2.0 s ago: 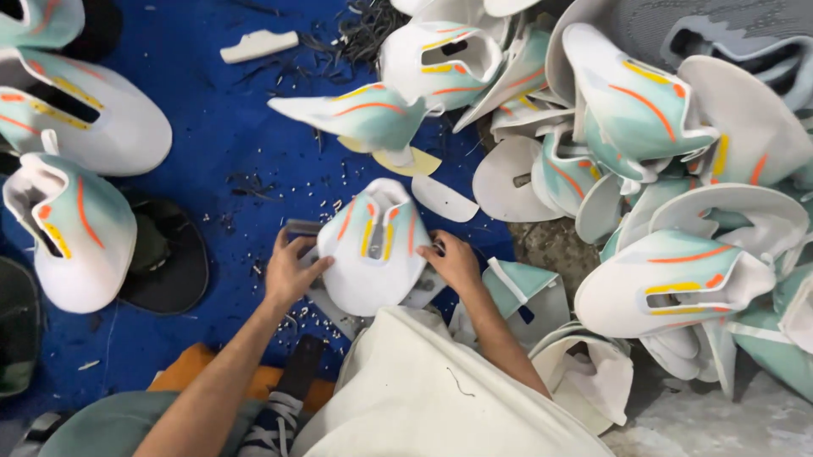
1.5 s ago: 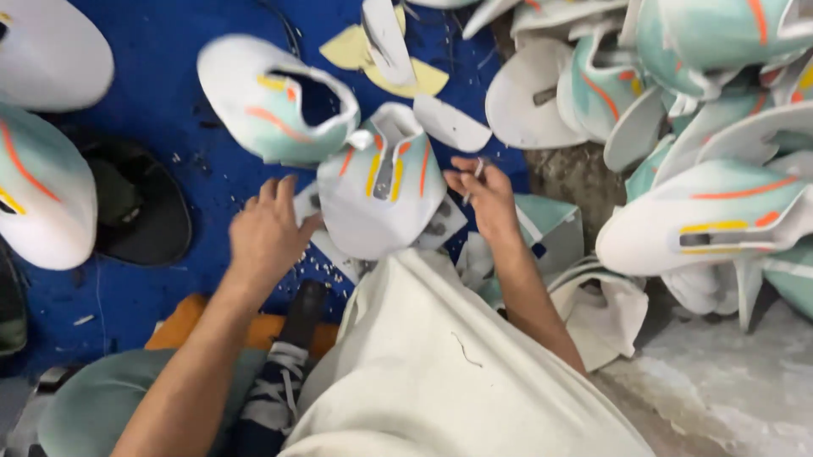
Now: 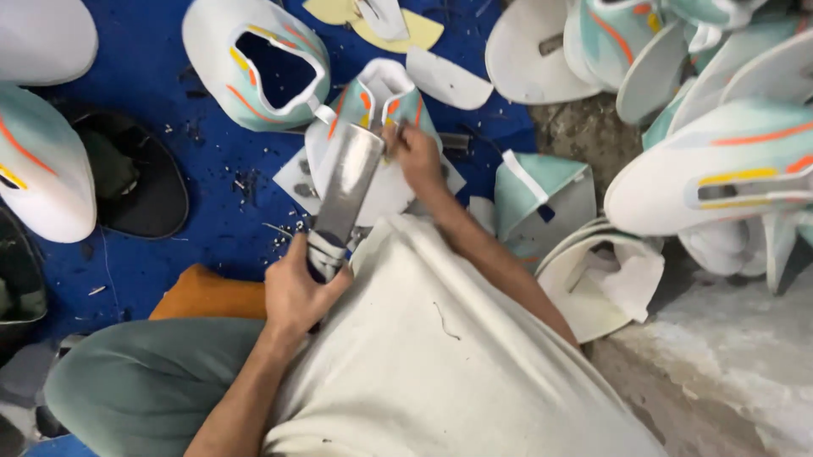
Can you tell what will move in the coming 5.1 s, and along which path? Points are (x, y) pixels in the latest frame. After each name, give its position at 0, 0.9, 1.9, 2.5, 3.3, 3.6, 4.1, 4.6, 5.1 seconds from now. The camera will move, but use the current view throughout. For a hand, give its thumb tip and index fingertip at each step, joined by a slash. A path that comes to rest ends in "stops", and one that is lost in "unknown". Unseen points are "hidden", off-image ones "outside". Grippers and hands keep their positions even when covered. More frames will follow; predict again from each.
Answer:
flat metal bar with wrapped handle: (343, 203) (308, 180) (344, 166) (336, 171) (343, 154) (274, 181) (321, 206) (146, 381) (236, 151)
small metal hole punch: (395, 135) (392, 106) hidden (376, 108) (405, 82) (368, 114) (348, 152) (360, 99) (366, 86)
left hand: (346, 265)/(317, 247) (339, 252)/(306, 226) (351, 228)/(320, 217) (348, 216)/(322, 199) (347, 222)/(316, 203) (319, 252)/(286, 243) (331, 249)/(303, 219) (314, 305)/(244, 272) (315, 251)/(267, 229)
right hand: (391, 135)/(387, 131) (389, 94)/(386, 103) (381, 107)/(378, 105) (376, 104)/(376, 96) (398, 82)/(394, 79) (359, 115)/(355, 117) (347, 151)/(335, 139) (343, 117)/(346, 117) (357, 82)/(353, 87)

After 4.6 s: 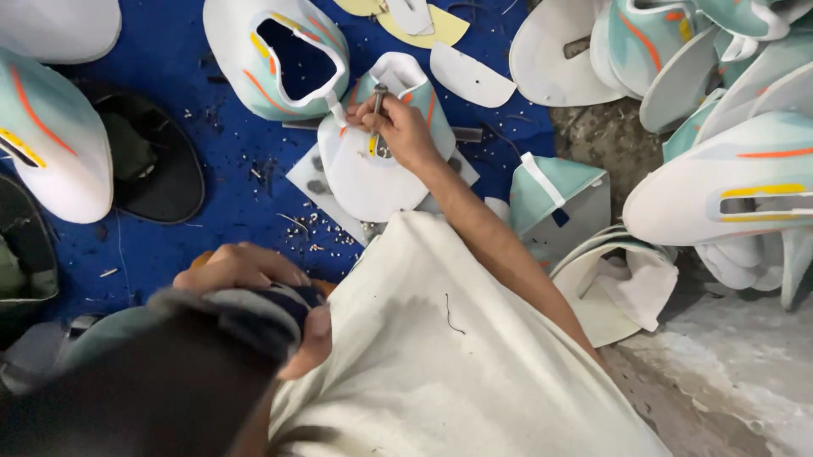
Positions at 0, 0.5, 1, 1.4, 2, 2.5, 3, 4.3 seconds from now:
white and mint shoe upper: (381, 146) (381, 146) (381, 146) (381, 146) (381, 146) (381, 146) (381, 146) (377, 109)
flat metal bar with wrapped handle: (165, 374) (261, 150) (324, 154) (349, 147) (196, 329) (292, 170) (353, 138) (297, 300)
small metal hole punch: (379, 102) (385, 89) (386, 91) (384, 92) (380, 95) (385, 70) hidden (448, 113)
left hand: (329, 307)/(262, 270) (330, 252)/(284, 228) (347, 229)/(311, 212) (348, 213)/(319, 189) (343, 237)/(284, 205) (338, 244)/(300, 231) (351, 205)/(319, 192) (370, 109)/(336, 65)
right hand: (361, 119)/(364, 119) (376, 85)/(372, 89) (378, 83)/(373, 90) (366, 114)/(362, 103) (369, 103)/(364, 94) (377, 62)/(374, 75) (363, 99)/(362, 85) (420, 116)/(424, 100)

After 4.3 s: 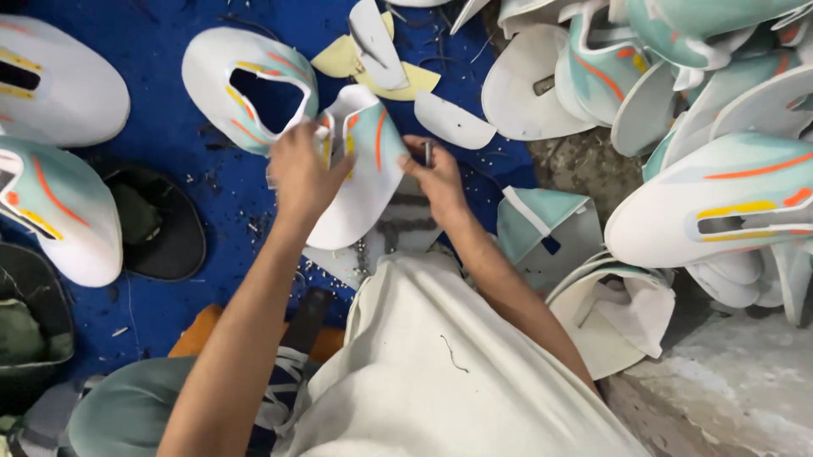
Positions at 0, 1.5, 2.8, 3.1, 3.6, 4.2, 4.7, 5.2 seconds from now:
white and mint shoe upper: (250, 89) (250, 89) (357, 236) (363, 107) (370, 191) (364, 195) stops
flat metal bar with wrapped handle: (295, 349) (295, 349) (295, 349) (295, 349) (295, 349) (292, 340) (288, 299) (341, 250)
small metal hole punch: (428, 155) (493, 197) hidden hidden hidden (377, 171) (375, 187) (396, 178)
left hand: (351, 160)/(316, 123) (317, 187)/(289, 147) (318, 227)/(324, 205) (316, 135)/(337, 102) (345, 269)/(370, 240) (305, 387)/(288, 332) (312, 369)/(266, 301) (350, 307)/(324, 294)
right hand: (401, 161)/(405, 144) (476, 190)/(476, 182) (402, 238)/(393, 207) (415, 118)/(395, 80) (429, 246)/(404, 212) (369, 180)/(367, 176) (375, 193)/(359, 183) (387, 186)/(379, 176)

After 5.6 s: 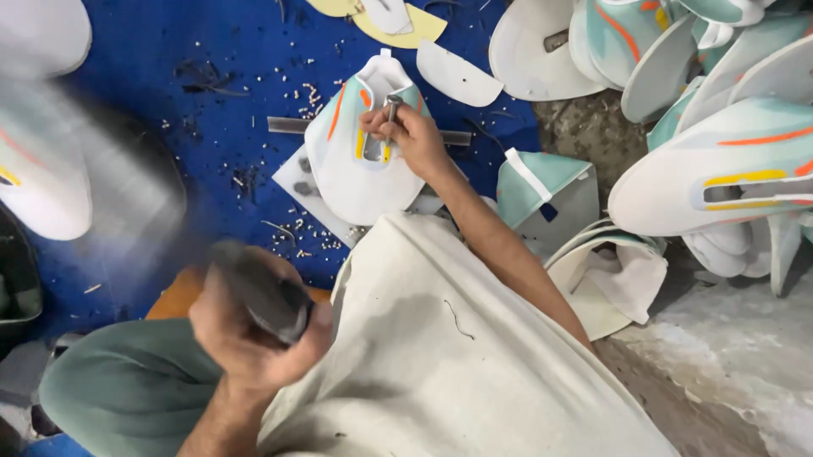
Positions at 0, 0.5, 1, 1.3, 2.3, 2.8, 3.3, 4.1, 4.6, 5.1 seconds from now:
flat metal bar with wrapped handle: (165, 228) (319, 169) (339, 170) hidden (242, 315) (317, 123) (331, 157) (302, 218) (121, 397) (91, 273)
small metal hole punch: (390, 117) (402, 90) (398, 106) (399, 86) (389, 93) (403, 71) (410, 82) (350, 154) (361, 110) (361, 94)
left hand: (331, 303)/(287, 272) (333, 244)/(304, 228) (351, 236)/(322, 226) (340, 256)/(287, 230) (352, 224)/(316, 209) (340, 230)/(307, 206) (341, 231)/(310, 217) (335, 256)/(307, 251) (327, 274)/(286, 263) (309, 274)/(253, 242)
right hand: (380, 124)/(378, 129) (405, 80)/(400, 88) (388, 108)/(384, 112) (394, 82)/(389, 91) (378, 90)/(375, 80) (400, 59)/(390, 69) (404, 67)/(399, 79) (354, 155)/(337, 145) (349, 119)/(349, 120) (349, 99)/(349, 101)

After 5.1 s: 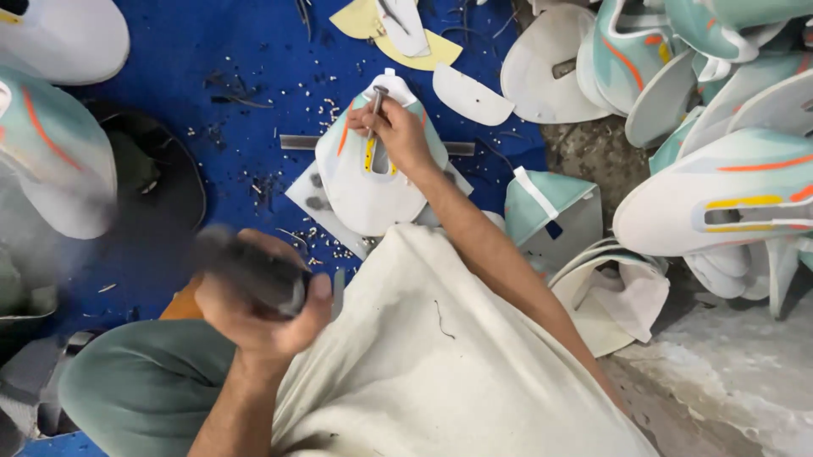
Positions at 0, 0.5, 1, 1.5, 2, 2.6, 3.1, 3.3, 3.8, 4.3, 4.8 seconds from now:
white and mint shoe upper: (379, 157) (379, 157) (379, 157) (379, 157) (379, 157) (379, 157) (379, 110) hidden hidden hidden hidden
white and mint shoe upper: hidden hidden hidden hidden hidden outside outside outside outside outside (370, 196)
flat metal bar with wrapped handle: (165, 248) (292, 147) (320, 168) (349, 153) (125, 326) (310, 299) (307, 305) stops
small metal hole punch: (375, 109) (383, 95) (387, 92) (380, 90) (372, 89) (474, 140) (474, 156) (493, 99) outside (448, 50) (426, 198)
left hand: (324, 275)/(273, 242) (339, 235)/(301, 216) (345, 236)/(313, 225) (351, 220)/(323, 204) (324, 264)/(274, 237) (318, 346)/(276, 331) (342, 114)/(328, 91) (193, 67)/(174, 54) (290, 166)/(300, 165) (275, 140)/(202, 83) (340, 185)/(323, 152)
right hand: (363, 114)/(363, 116) (375, 91)/(371, 98) (375, 89)/(370, 95) (369, 117)/(366, 108) (361, 96)/(361, 96) (487, 129)/(471, 128) (481, 144)/(466, 139) (480, 99)/(465, 95) outside (424, 54)/(422, 68) (432, 215)/(400, 178)

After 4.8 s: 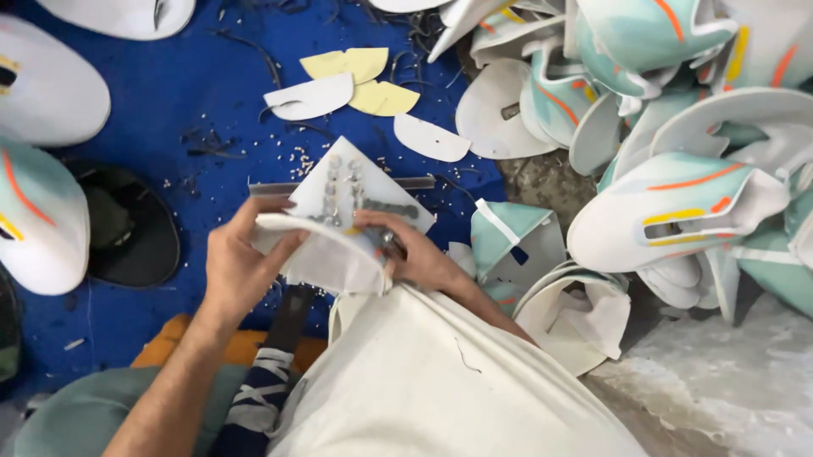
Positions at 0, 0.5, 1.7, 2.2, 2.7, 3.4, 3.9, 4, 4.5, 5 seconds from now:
white and mint shoe upper: (327, 250) (368, 258) (379, 240) (345, 259) (343, 226) (331, 147) (349, 200) stops
flat metal bar with wrapped handle: (277, 352) (277, 352) (277, 352) (277, 352) (277, 352) (277, 352) (277, 352) (277, 352) (277, 352) (286, 334)
small metal hole punch: (389, 241) (400, 264) (414, 253) hidden hidden (381, 159) (409, 183) (414, 187) (437, 208) (382, 186)
white square punching board: (349, 206) (349, 206) (349, 206) (349, 206) (349, 206) (349, 206) (349, 206) (349, 206) (353, 238) (343, 237)
white half-moon piece with dark streak: (309, 98) (343, 84) hidden hidden hidden hidden hidden hidden hidden hidden
white half-moon piece: (431, 138) (431, 138) (315, 26) (316, 27) (317, 29) (317, 29) (317, 29) (317, 29) hidden hidden
left hand: (306, 233)/(288, 204) (355, 117)/(341, 50) outside/(284, 1) (296, 269)/(296, 246) (300, 227)/(308, 205) (298, 201)/(314, 168) (334, 282)/(346, 252) (333, 275)/(346, 250) (310, 219)/(287, 199) (305, 355)/(275, 316)
right hand: (394, 257)/(363, 223) (392, 292)/(369, 247) (415, 284)/(384, 237) (395, 268)/(367, 235) (394, 222)/(376, 189) (385, 166)/(366, 142) (394, 269)/(377, 240) (399, 264)/(379, 244) (436, 208)/(429, 189) (372, 187)/(369, 169)

